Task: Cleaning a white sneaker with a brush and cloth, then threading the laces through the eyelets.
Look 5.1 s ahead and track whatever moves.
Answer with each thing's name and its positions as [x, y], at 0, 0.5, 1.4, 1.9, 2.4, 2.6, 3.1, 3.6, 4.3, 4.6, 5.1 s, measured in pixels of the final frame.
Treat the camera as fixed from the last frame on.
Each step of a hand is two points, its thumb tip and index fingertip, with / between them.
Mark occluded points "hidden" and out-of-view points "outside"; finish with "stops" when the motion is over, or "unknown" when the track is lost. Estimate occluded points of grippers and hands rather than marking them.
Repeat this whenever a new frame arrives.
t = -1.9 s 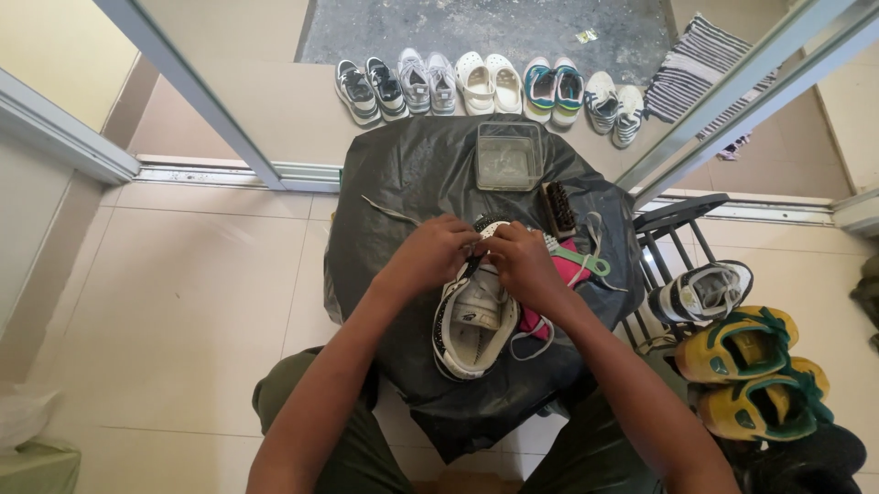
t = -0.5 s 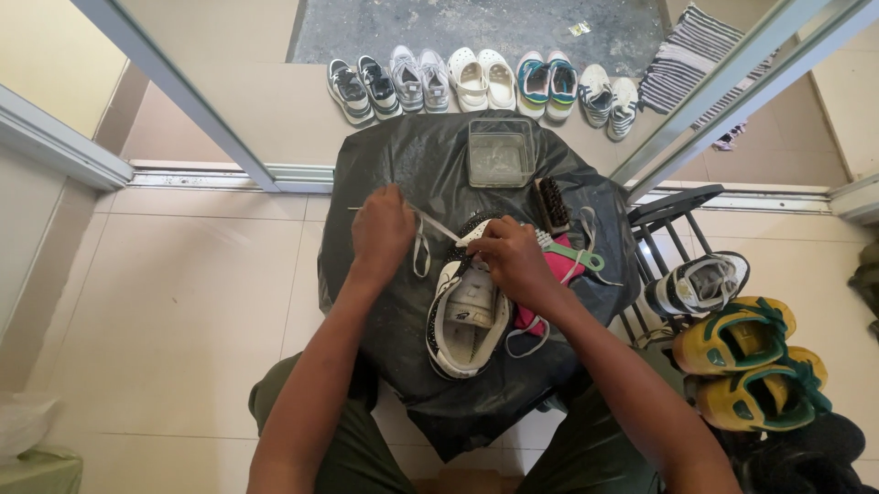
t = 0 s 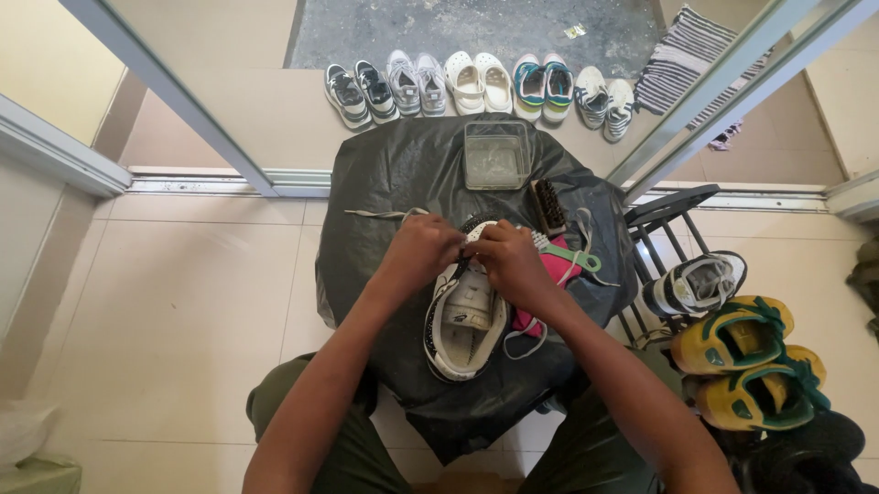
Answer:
grey-white shoelace: [461, 248] [441, 229] [453, 238] [453, 236] [455, 236] [456, 234] [511, 267] [492, 260] [491, 261] [486, 250] [462, 249]
left hand: [457, 247]/[461, 244] [408, 200]/[411, 199] [354, 206]/[357, 204] [363, 213]/[358, 213] [400, 168]/[396, 159] [421, 171]/[405, 161] [463, 250]/[477, 235] [479, 259]/[483, 252] [487, 263]/[480, 264] [470, 238]/[462, 242] [455, 253]/[467, 243]
right hand: [472, 257]/[466, 258] [469, 255]/[464, 258] [600, 283]/[612, 286] [608, 266]/[619, 274] [599, 217]/[589, 208] [565, 235]/[558, 220] [542, 239]/[523, 243] [503, 259]/[509, 256] [488, 272]/[508, 281] [502, 272]/[516, 284] [502, 268]/[518, 284]

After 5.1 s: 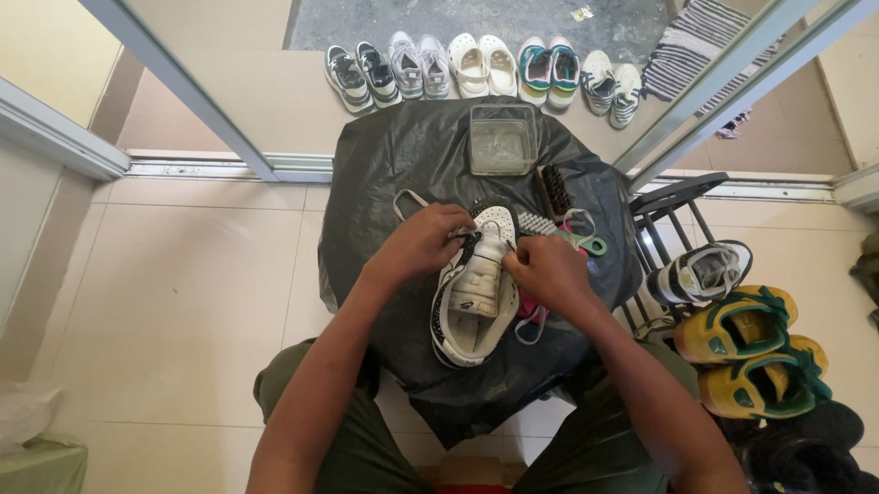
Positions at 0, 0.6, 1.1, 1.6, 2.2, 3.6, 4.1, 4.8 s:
white and black sneaker: [474, 287] [474, 286] [490, 287] [495, 299] stops
grey-white shoelace: [468, 235] [458, 224] [463, 238] [481, 240] [494, 298] hidden hidden hidden
left hand: [461, 239]/[473, 229] [436, 218]/[432, 221] [428, 238]/[421, 239] [434, 198]/[455, 165] [521, 205]/[510, 178] unknown
right hand: [509, 255]/[524, 271] [515, 253]/[529, 273] [518, 247]/[529, 262] [559, 219]/[550, 197] [601, 199]/[605, 183] unknown

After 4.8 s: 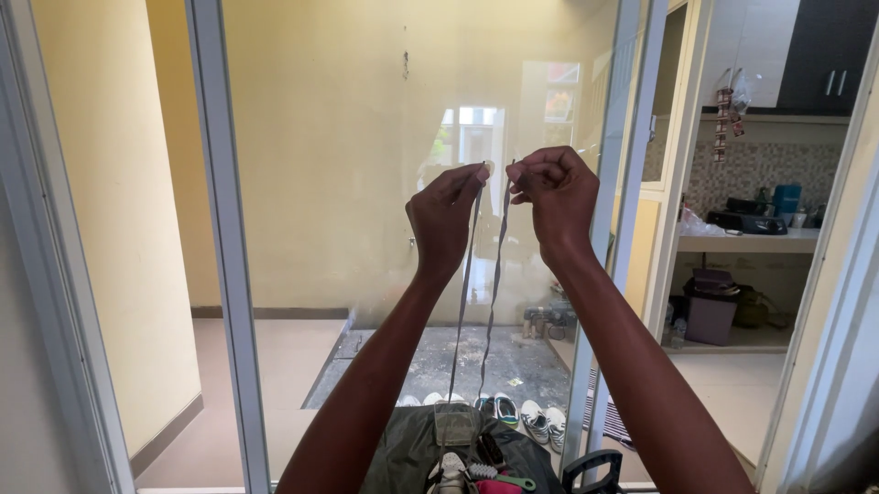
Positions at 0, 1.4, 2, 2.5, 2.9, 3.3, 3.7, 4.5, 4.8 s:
white and black sneaker: [452, 478] [452, 478] [452, 478] [449, 437] [452, 461] [454, 467] [454, 466] [457, 459] [457, 459]
grey-white shoelace: [463, 302] [446, 372] [465, 415] [442, 431] [442, 451] [442, 457] [438, 454] [448, 439] [453, 452]
left hand: [483, 173]/[483, 164] [445, 275]/[444, 274] [434, 397]/[433, 394] [445, 412]/[433, 421] [439, 439]/[438, 440] [439, 446]/[437, 450] [434, 444]/[433, 449] [401, 449]/[397, 444] [405, 440]/[408, 438]
right hand: [510, 166]/[526, 162] [502, 270]/[514, 267] [478, 382]/[470, 383] [474, 406]/[468, 403] [449, 437]/[445, 434] [444, 440]/[446, 444] [445, 443]/[450, 448] [461, 425]/[454, 425] [464, 417]/[460, 407]

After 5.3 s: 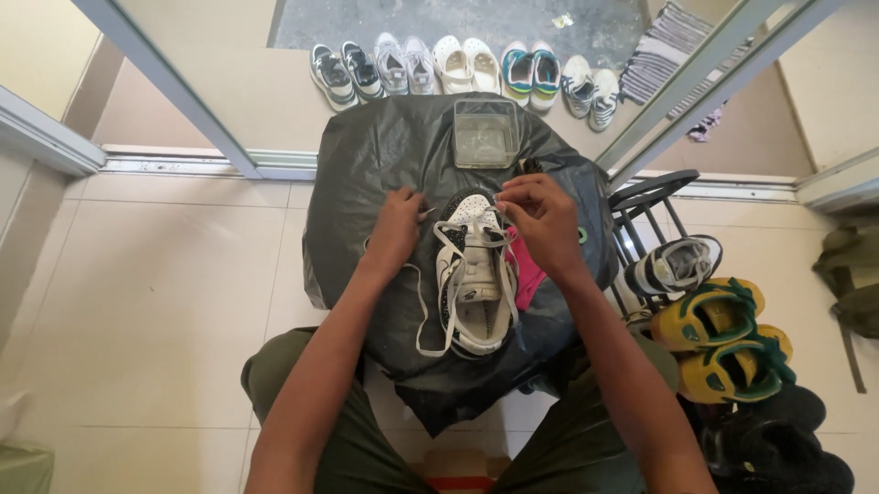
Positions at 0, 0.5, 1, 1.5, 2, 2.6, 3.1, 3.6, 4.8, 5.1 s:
grey-white shoelace: [474, 233] [473, 236] [488, 258] hidden hidden hidden hidden hidden [552, 191] [473, 216]
left hand: [426, 213]/[426, 207] [426, 201]/[424, 187] [545, 47]/[536, 15] unknown
right hand: [496, 204]/[500, 193] [500, 209]/[504, 202] [596, 59]/[612, 47] unknown

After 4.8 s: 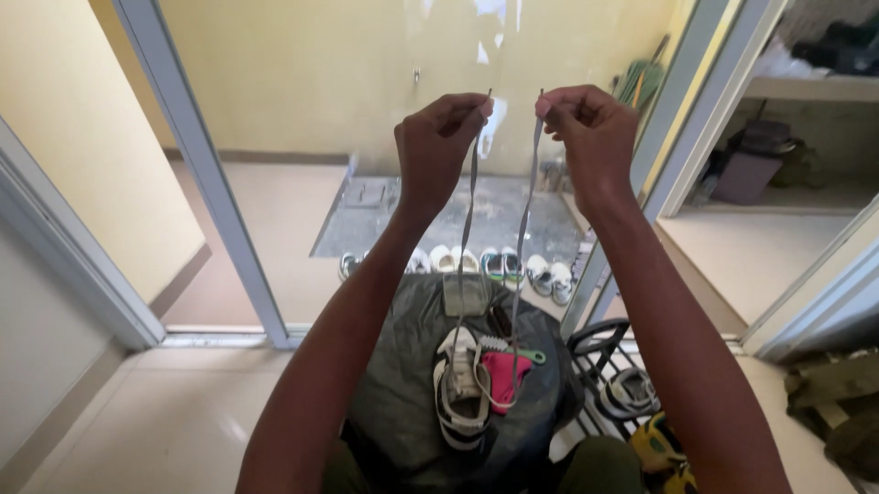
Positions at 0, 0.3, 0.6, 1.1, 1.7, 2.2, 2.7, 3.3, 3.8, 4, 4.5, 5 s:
white and black sneaker: [461, 386] [461, 386] [461, 386] [461, 386] [460, 365] stops
grey-white shoelace: [463, 247] [445, 286] [449, 332] [453, 357] [458, 357] [448, 357] [448, 354] [447, 356] [430, 330] [436, 341] [444, 355] [439, 342]
left hand: [489, 107]/[490, 102] [468, 178]/[468, 170] [456, 248]/[456, 242] [442, 321]/[441, 318] [458, 355]/[448, 349] [442, 350]/[444, 349] [449, 341]/[447, 344] [448, 346]/[448, 344] [394, 301]/[396, 300] [397, 317]/[404, 294] [445, 351]/[445, 351] [436, 334]/[441, 322]
right hand: [536, 99]/[541, 101] [502, 175]/[513, 173] [473, 244]/[479, 239] [455, 324]/[456, 319] [463, 352]/[464, 347] [459, 355]/[459, 351] [455, 349]/[453, 345] [453, 347]/[452, 336] [454, 352]/[454, 349] [459, 340]/[457, 336] [470, 357]/[472, 352] [472, 348]/[470, 343]

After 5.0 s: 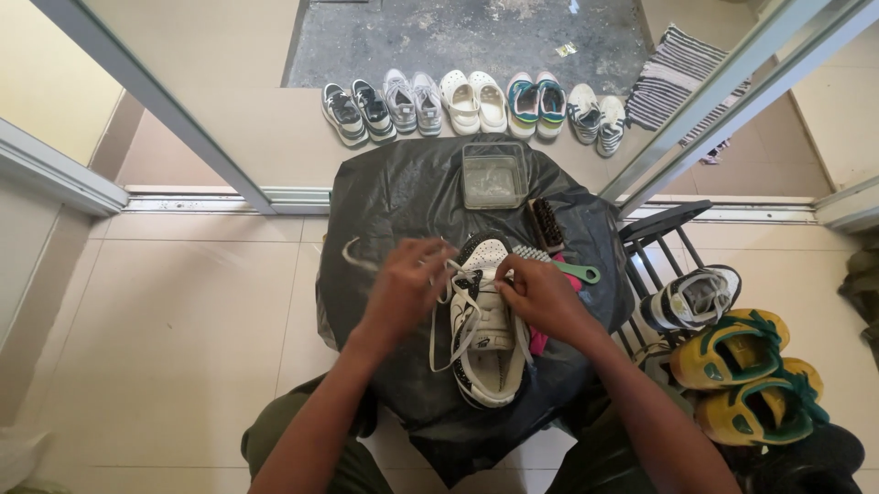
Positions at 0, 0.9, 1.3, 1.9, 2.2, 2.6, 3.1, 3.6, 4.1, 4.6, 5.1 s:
grey-white shoelace: [455, 285] [465, 300] [470, 300] [468, 293] [468, 299] [451, 282] [466, 299] [450, 278] [448, 298] [458, 296] [461, 289]
left hand: [451, 269]/[458, 252] [463, 281]/[473, 268] [470, 283]/[470, 284] [461, 282]/[465, 266] [464, 282]/[463, 283] [428, 261]/[433, 243] [464, 281]/[463, 280] [427, 260]/[427, 259] [439, 323]/[439, 324] [457, 291]/[450, 293] [452, 275]/[449, 270]
right hand: [503, 292]/[500, 283] [502, 289]/[510, 289] [499, 285]/[513, 291] [509, 260]/[508, 261] [498, 289]/[506, 286] [496, 291]/[511, 297] [498, 288]/[507, 282] [513, 305]/[515, 293] [513, 297]/[518, 292] [506, 296]/[513, 291] [504, 293]/[511, 289]

